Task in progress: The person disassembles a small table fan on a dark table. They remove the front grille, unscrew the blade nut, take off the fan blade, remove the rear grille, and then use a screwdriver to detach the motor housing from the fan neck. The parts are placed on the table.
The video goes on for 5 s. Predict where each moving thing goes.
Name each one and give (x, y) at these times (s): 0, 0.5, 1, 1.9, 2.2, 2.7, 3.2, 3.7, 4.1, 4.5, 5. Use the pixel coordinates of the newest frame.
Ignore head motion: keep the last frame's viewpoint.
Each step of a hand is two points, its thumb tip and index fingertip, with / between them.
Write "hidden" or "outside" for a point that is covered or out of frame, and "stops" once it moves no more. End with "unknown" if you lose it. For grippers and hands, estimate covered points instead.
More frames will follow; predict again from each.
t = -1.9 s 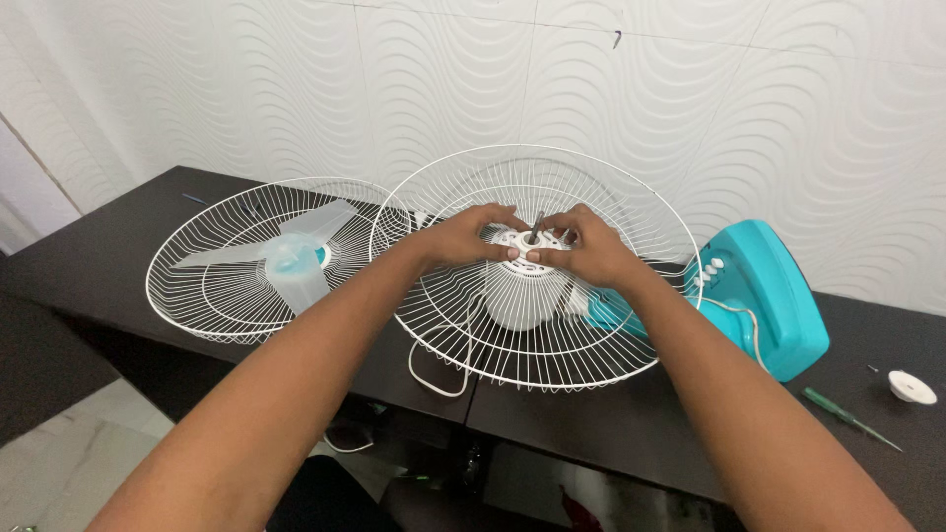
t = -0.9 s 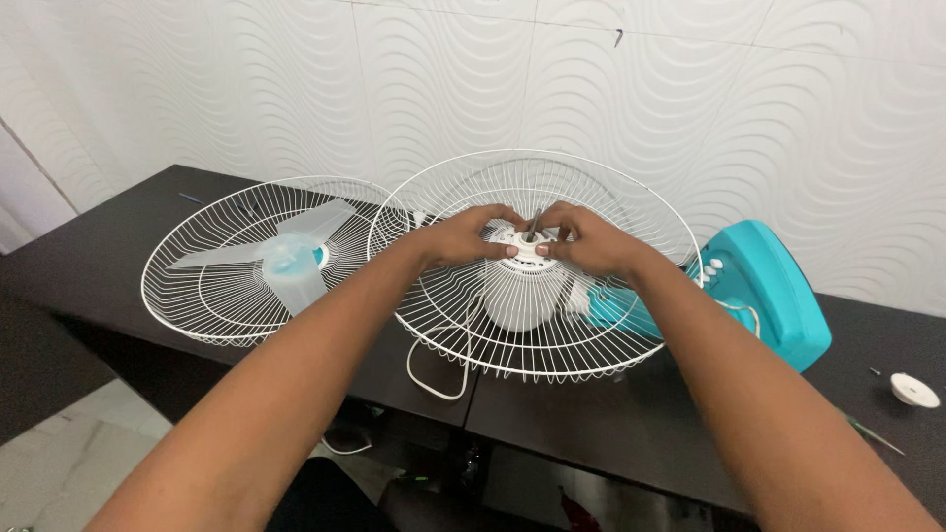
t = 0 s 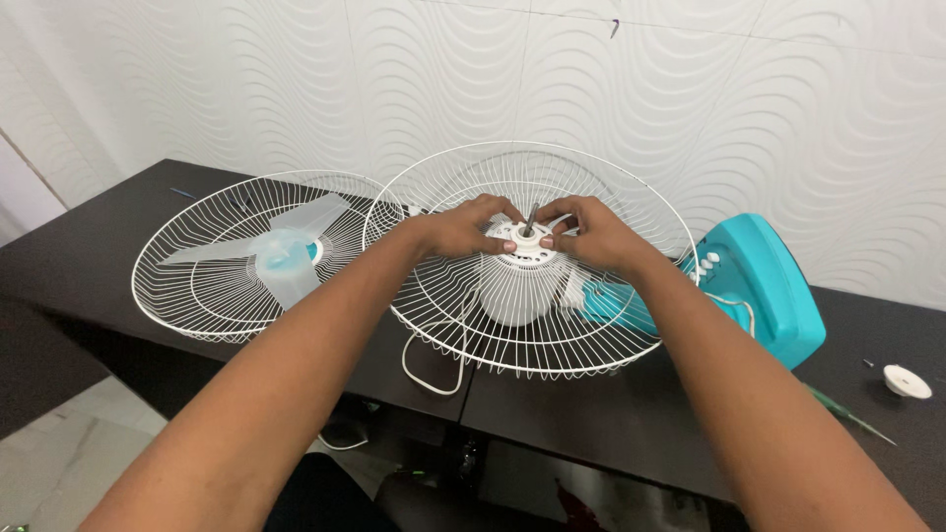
left hand: (514, 251)/(519, 223) (515, 240)/(516, 227) (511, 250)/(510, 235) (519, 252)/(505, 229) (514, 244)/(507, 230) (511, 251)/(502, 239) (512, 254)/(512, 224) (525, 267)/(496, 237) (541, 257)/(497, 235) (499, 256)/(501, 244) (515, 262)/(522, 226)
right hand: (543, 250)/(534, 224) (534, 252)/(540, 225) (543, 239)/(538, 228) (548, 231)/(549, 227) (533, 258)/(549, 232) (539, 252)/(536, 229) (543, 248)/(541, 231) (544, 235)/(550, 230) (550, 251)/(542, 222) (540, 251)/(534, 226) (549, 249)/(546, 234)

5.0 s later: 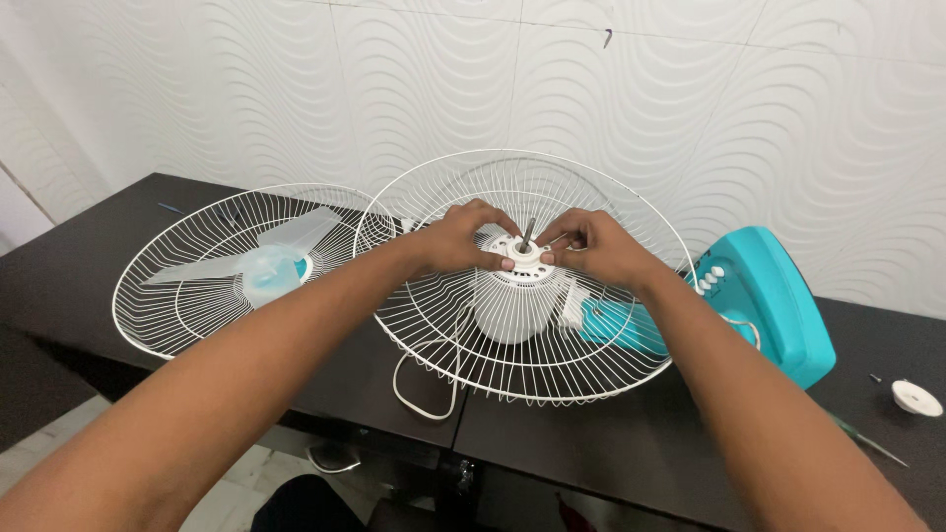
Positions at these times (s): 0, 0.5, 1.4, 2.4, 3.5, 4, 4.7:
left hand: (509, 275)/(516, 239) (514, 281)/(498, 249) (507, 276)/(514, 238) (496, 267)/(492, 254) (512, 273)/(501, 249) stops
right hand: (544, 261)/(541, 246) (531, 258)/(542, 248) (537, 265)/(531, 240) (520, 274)/(539, 248) (531, 272)/(536, 243) (539, 256)/(535, 244) (539, 258)/(531, 238)

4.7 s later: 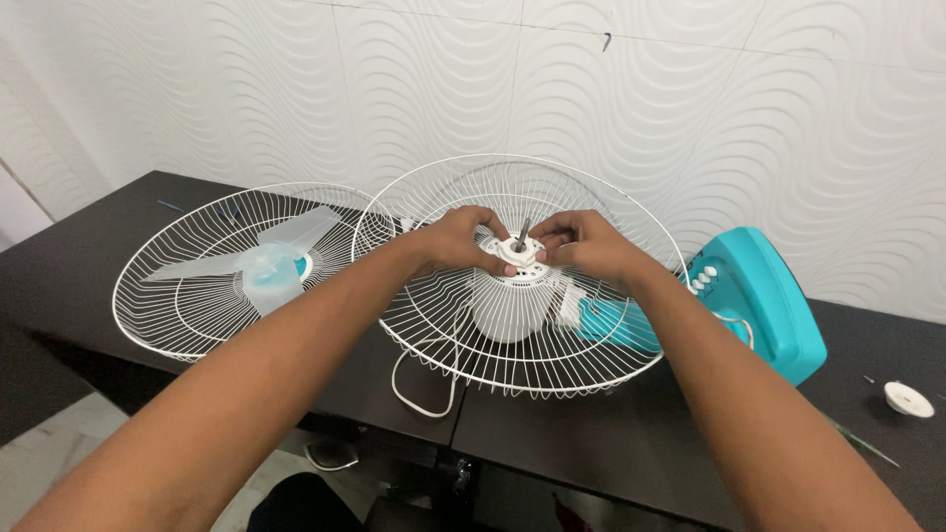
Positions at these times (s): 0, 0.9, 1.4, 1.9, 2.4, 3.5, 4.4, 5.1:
left hand: (507, 282)/(501, 247) (511, 286)/(511, 232) (508, 285)/(513, 234) (511, 286)/(511, 234) (511, 281)/(511, 230) (505, 272)/(491, 246) (514, 284)/(491, 244) (516, 283)/(493, 238)
right hand: (539, 260)/(532, 241) (533, 270)/(530, 241) (537, 263)/(531, 236) (536, 262)/(534, 235) (535, 263)/(537, 238) (553, 261)/(532, 239) (551, 259)/(543, 232) (549, 276)/(532, 235)

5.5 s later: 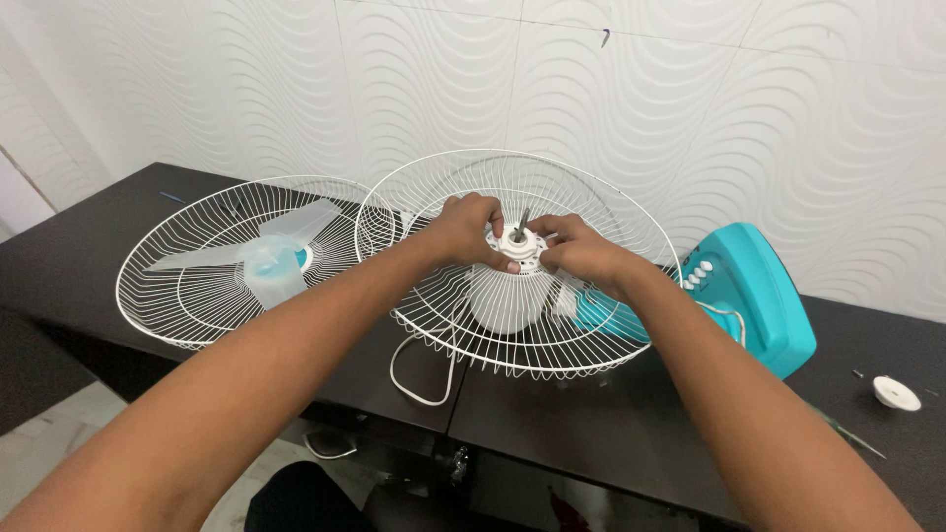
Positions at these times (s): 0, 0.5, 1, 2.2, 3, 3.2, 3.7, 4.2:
white plastic lock nut ring: (517, 239) (517, 239) (524, 214) (756, 197) outside (939, 435) (903, 428) (910, 435)
left hand: (513, 277)/(493, 237) (512, 276)/(493, 233) (515, 238)/(506, 209) (614, 273)/(617, 220) (786, 381)/(813, 349) (775, 378)/(804, 346) (747, 379)/(766, 331) (509, 242)/(496, 211)
right hand: (544, 268)/(530, 232) (521, 266)/(527, 229) (526, 236)/(532, 209) (763, 200)/(773, 179) outside (942, 439)/outside (916, 420)/(937, 426) (776, 240)/(780, 230)

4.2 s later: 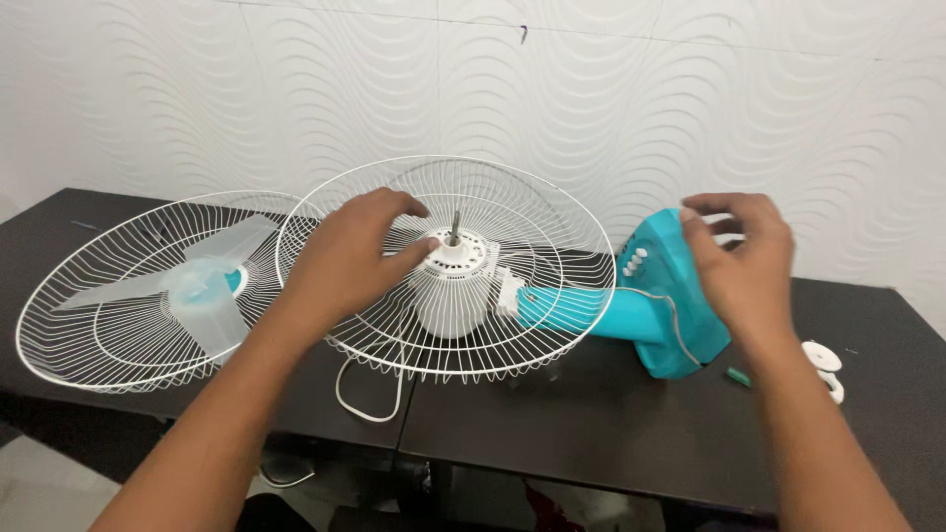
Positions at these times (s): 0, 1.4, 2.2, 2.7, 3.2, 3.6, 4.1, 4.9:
white wire rear grille: (451, 259) (450, 245) (323, 178) (112, 183) (100, 225) (129, 231) (14, 206) (207, 235)
translucent three-wing fan blade: (200, 287) (200, 287) (200, 287) (200, 287) (200, 287) (252, 299) (257, 239) (314, 141)
left hand: (435, 245)/(421, 215) (296, 234)/(305, 238) (142, 249)/(152, 224) outside outside outside/(14, 327) outside (82, 318)/(71, 300)
right hand: (688, 221)/(692, 211) (587, 228)/(590, 224) (533, 148)/(501, 149) (303, 303)/(301, 292) (249, 364)/(283, 351) (280, 342)/(307, 318) (287, 249)/(289, 268) (340, 173)/(347, 185)

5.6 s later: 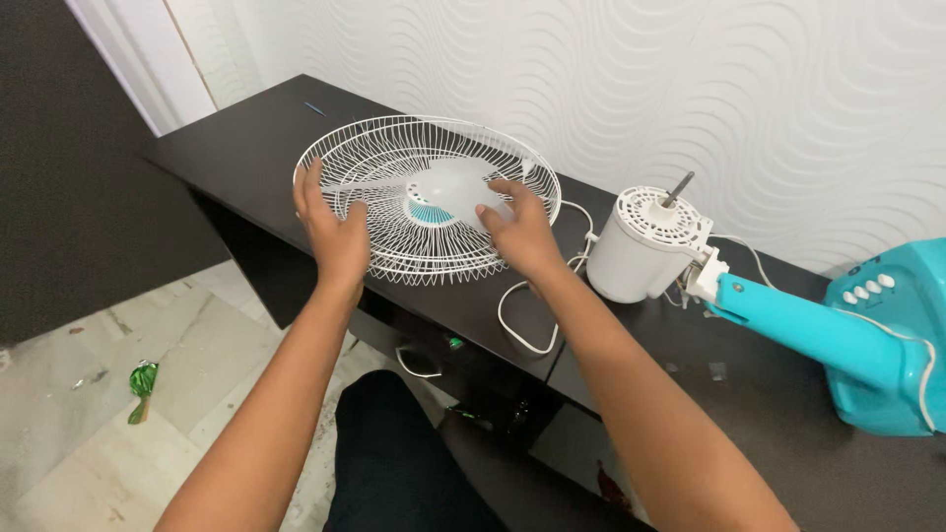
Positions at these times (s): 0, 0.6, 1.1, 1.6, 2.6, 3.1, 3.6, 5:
turquoise fan body with white motor: (791, 325) (791, 325) (791, 325) (777, 311) (755, 299) (757, 308) (752, 309) (766, 317)
green-handled screwdriver: outside outside outside outside outside outside outside (714, 295)
left hand: (357, 206)/(315, 161) (369, 211)/(344, 175) (627, 292)/(597, 195) (646, 280)/(604, 193) (621, 288)/(604, 203) (624, 286)/(610, 204) (622, 286)/(606, 206) (623, 298)/(606, 211)
right hand: (480, 208)/(491, 188) (487, 255)/(498, 214) (688, 311)/(742, 256) (686, 316)/(729, 277) (668, 316)/(706, 263) (883, 432)/(909, 418) outside (688, 295)/(690, 285)

